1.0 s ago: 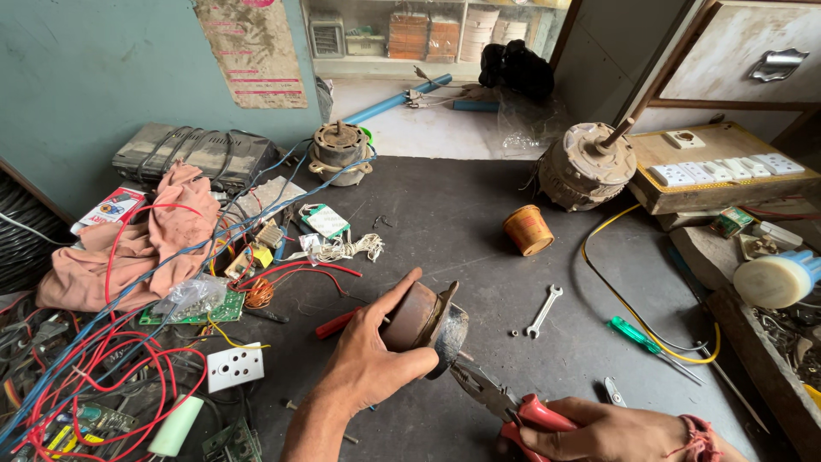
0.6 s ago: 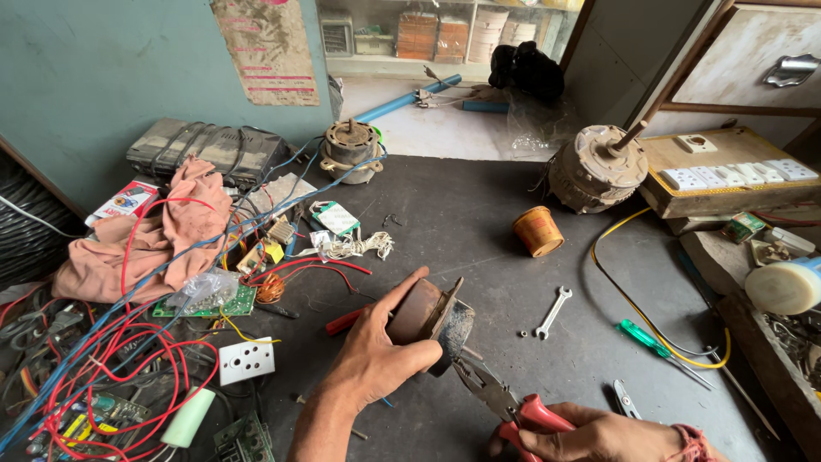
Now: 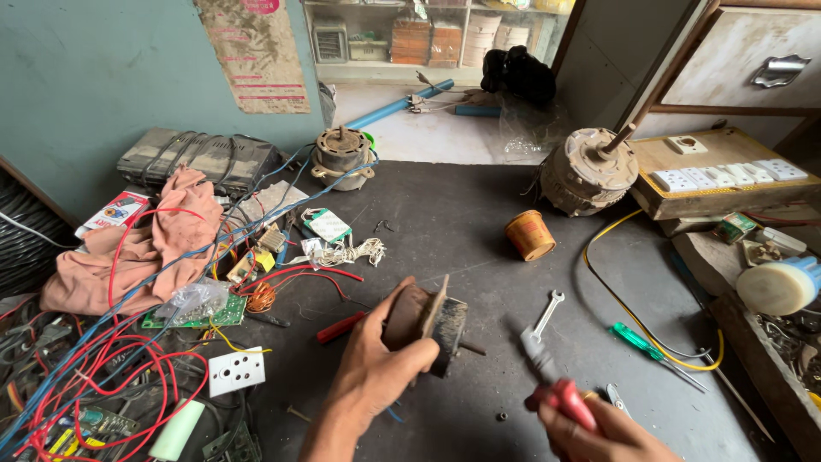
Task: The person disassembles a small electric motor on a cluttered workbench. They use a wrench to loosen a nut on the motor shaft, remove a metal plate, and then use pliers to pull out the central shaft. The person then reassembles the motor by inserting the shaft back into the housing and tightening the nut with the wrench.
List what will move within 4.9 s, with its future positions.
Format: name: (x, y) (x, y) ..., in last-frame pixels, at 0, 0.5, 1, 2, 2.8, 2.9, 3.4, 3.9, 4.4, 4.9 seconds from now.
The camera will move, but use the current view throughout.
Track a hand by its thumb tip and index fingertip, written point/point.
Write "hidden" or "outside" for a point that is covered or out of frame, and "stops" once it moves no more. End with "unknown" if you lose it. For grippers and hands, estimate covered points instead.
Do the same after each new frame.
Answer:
small rusty brown and black electric motor: (425, 329) (459, 324) (455, 319) (455, 320) (468, 331) (467, 333) (452, 336) (468, 343) (472, 345) (478, 347)
red-handled pliers: (555, 382) (602, 361) (627, 352) (611, 336) (619, 353) stops
left hand: (428, 343)/(408, 277) (496, 352)/(419, 283) (497, 349)/(414, 284) (491, 360)/(411, 283) (475, 362)/(439, 271) (479, 359)/(435, 281) (475, 362)/(408, 296) (498, 365)/(434, 301) (504, 372)/(438, 304) (506, 378)/(441, 305)
right hand: (546, 428)/(540, 390) (583, 382)/(578, 372) (598, 390)/(587, 355) (607, 381)/(631, 324) (525, 429)/(529, 395) (530, 428)/(539, 406) (521, 401)/(513, 377) (522, 354)/(514, 333) (522, 344)/(517, 346) (550, 323)/(527, 349)

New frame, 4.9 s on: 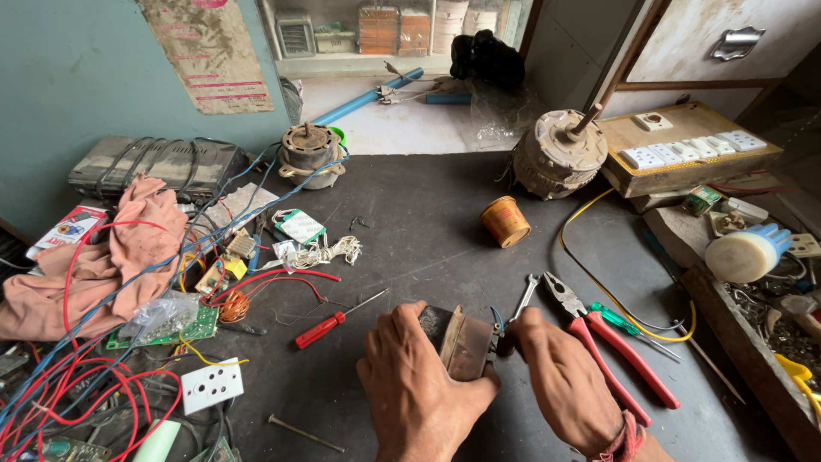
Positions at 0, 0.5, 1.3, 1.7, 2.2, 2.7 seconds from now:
right hand: (528, 312)/(508, 340) (540, 322)/(510, 337) (525, 320)/(504, 345) (528, 315)/(520, 354) (510, 336)/(505, 330) (506, 324)/(494, 350)

